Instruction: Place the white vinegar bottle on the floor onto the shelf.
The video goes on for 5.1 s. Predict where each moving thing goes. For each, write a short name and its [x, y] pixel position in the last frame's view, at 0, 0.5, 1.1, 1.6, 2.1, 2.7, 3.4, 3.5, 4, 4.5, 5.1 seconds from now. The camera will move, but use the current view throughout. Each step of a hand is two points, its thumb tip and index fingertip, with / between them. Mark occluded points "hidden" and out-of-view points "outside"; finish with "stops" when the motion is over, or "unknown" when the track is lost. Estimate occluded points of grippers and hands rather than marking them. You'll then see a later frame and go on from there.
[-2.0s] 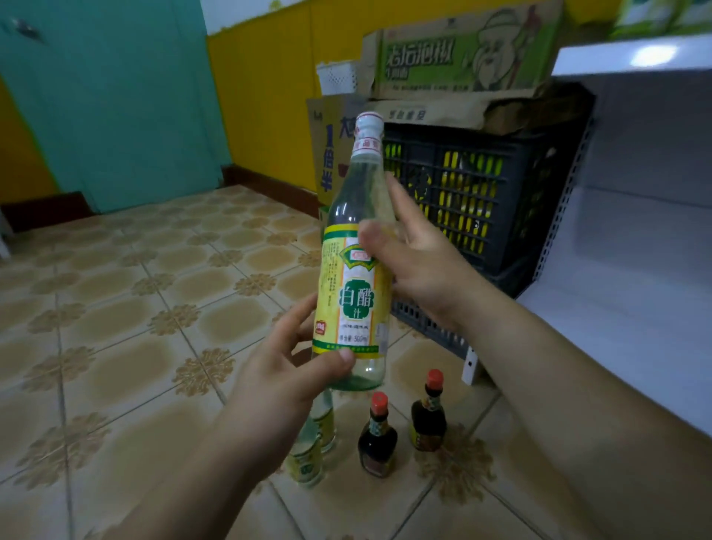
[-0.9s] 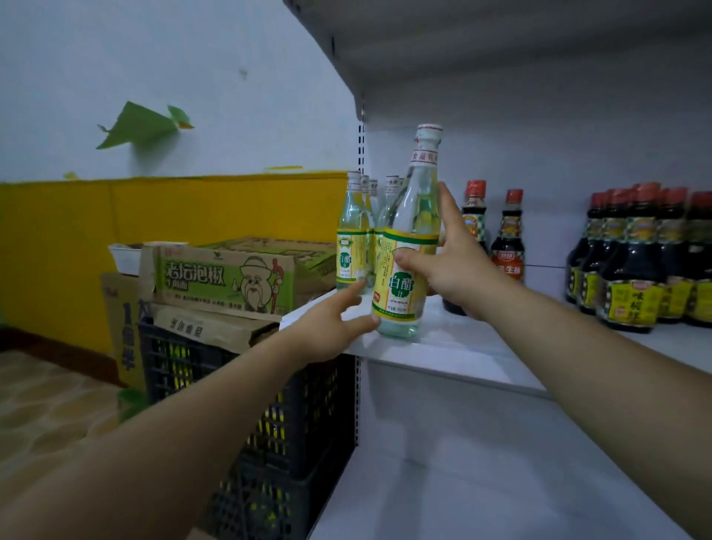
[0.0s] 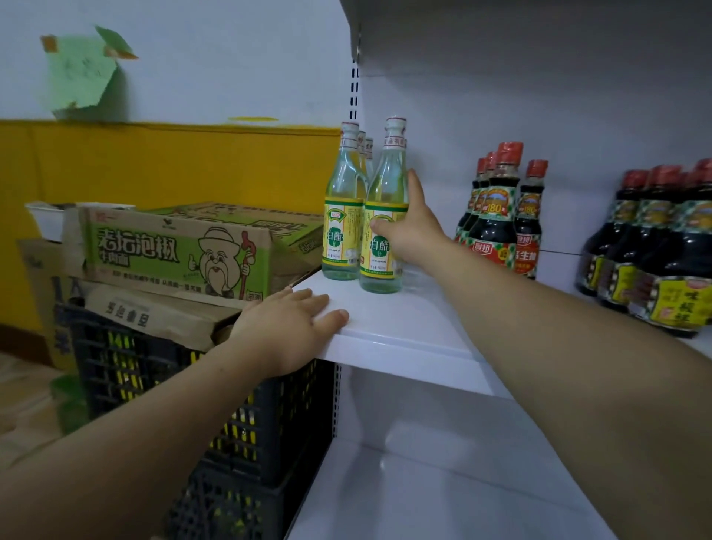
yellow-label soy sauce bottle: outside outside outside outside outside outside outside outside outside [588, 398] outside
left hand: [341, 310]/[331, 291] [342, 310]/[332, 291] [344, 307]/[322, 282] outside outside outside unknown
right hand: [369, 224]/[410, 169] [370, 220]/[407, 178] [376, 241]/[399, 213] [176, 443]/[227, 365] outside outside outside outside outside [593, 434]/[631, 219] outside

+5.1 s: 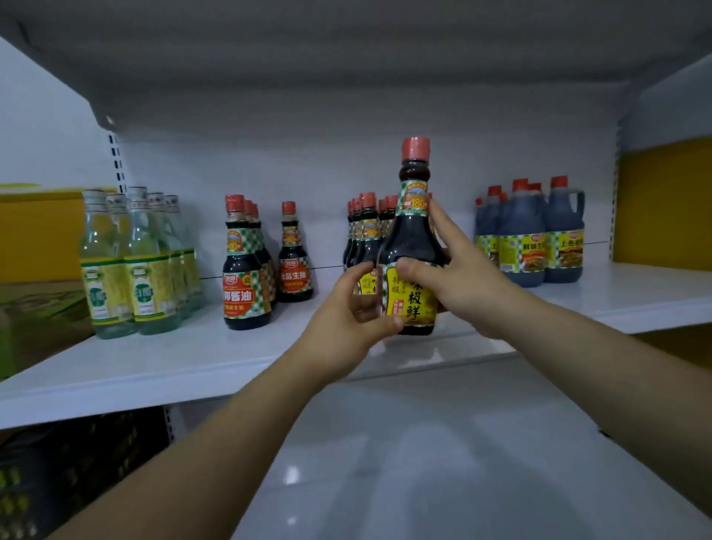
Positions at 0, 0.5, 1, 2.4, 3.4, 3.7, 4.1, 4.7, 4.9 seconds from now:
yellow-label soy sauce bottle: [411, 249] [423, 260] [413, 257] stops
left hand: [401, 319]/[381, 264] [372, 330]/[353, 317] [372, 331]/[356, 317] [230, 380]/[209, 344] unknown
right hand: [396, 261]/[420, 189] [413, 273]/[422, 235] [401, 270]/[411, 235] [233, 280]/[252, 238] unknown

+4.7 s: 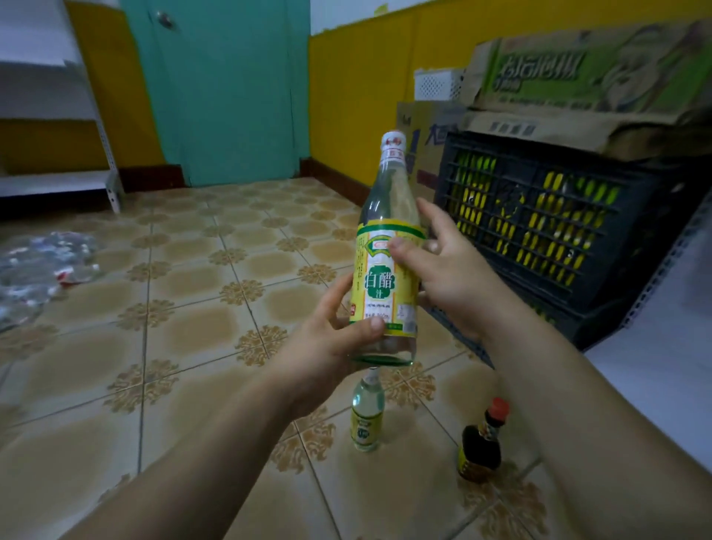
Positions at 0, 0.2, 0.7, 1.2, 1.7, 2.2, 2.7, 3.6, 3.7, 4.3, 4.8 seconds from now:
clear white vinegar bottle: [388, 259] [411, 257] outside outside outside outside outside outside stops
left hand: [385, 332]/[373, 272] [408, 341]/[391, 264] outside/[697, 81] outside outside outside outside outside outside/[703, 109] [490, 406]/[463, 345] [483, 458]/[452, 401]
right hand: [386, 241]/[411, 195] [411, 237]/[428, 192] outside outside outside outside outside outside outside [510, 330]/[529, 306] [487, 416]/[489, 403]

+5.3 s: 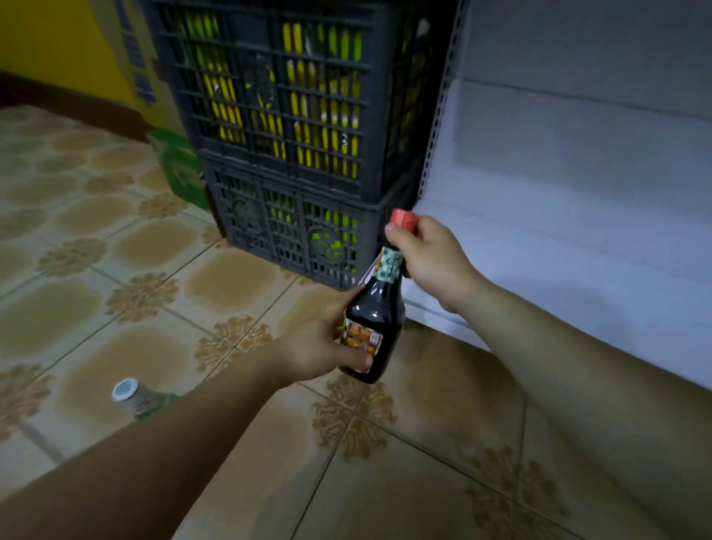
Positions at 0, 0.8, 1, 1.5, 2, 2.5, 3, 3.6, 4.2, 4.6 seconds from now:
yellow-label soy sauce bottle: [376, 308] [465, 161] [488, 128] hidden hidden hidden hidden hidden hidden hidden
left hand: [374, 364]/[366, 287] [422, 308]/[398, 187] [455, 274]/[422, 165] unknown
right hand: [378, 221]/[383, 232] [454, 66]/[451, 64] [486, 23]/[476, 8] unknown

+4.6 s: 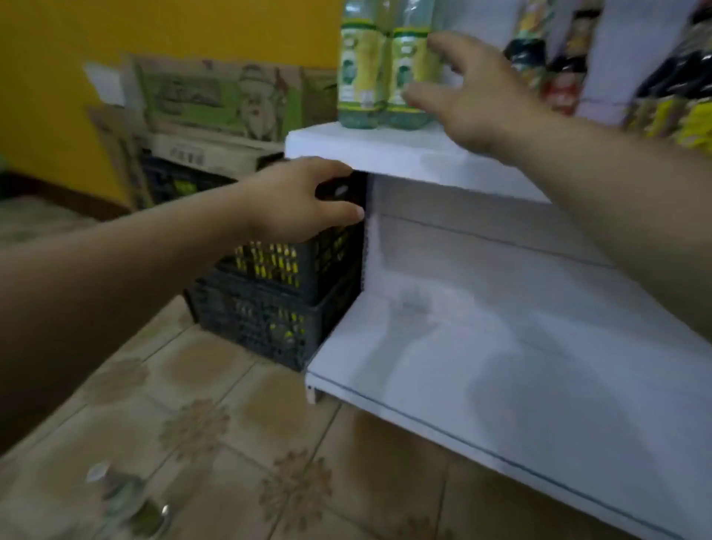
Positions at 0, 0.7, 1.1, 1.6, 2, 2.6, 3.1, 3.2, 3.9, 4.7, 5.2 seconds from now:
clear white vinegar bottle: [131, 503] [131, 503] [125, 509] [139, 471] [164, 398] [271, 316] [268, 307] [269, 307] [281, 112] [414, 26] [405, 48]
left hand: [367, 203]/[354, 158] outside/[36, 487] outside/[49, 517] outside/[101, 481] [141, 505]/[146, 432] [239, 427]/[234, 366] [238, 415]/[234, 346] [226, 411]/[232, 343] [196, 187]/[178, 112] [345, 130]/[339, 96] [351, 138]/[349, 127]
right hand: [399, 81]/[428, 32] [66, 463]/[102, 409] [73, 500]/[89, 477] [70, 439]/[83, 421] [102, 370]/[120, 338] [252, 318]/[270, 276] [245, 315]/[265, 266] [244, 318]/[269, 261] [189, 74]/outside [372, 22]/outside [377, 48]/outside

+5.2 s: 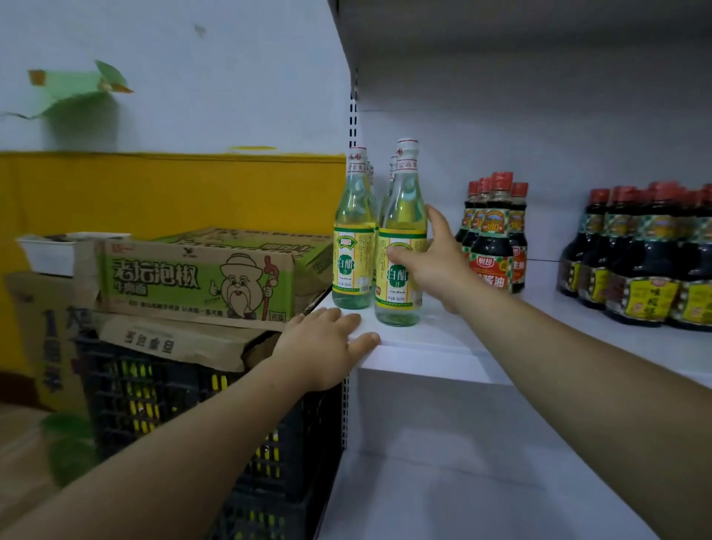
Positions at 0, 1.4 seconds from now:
right hand: [387, 251]/[412, 205] [371, 282]/[423, 225]

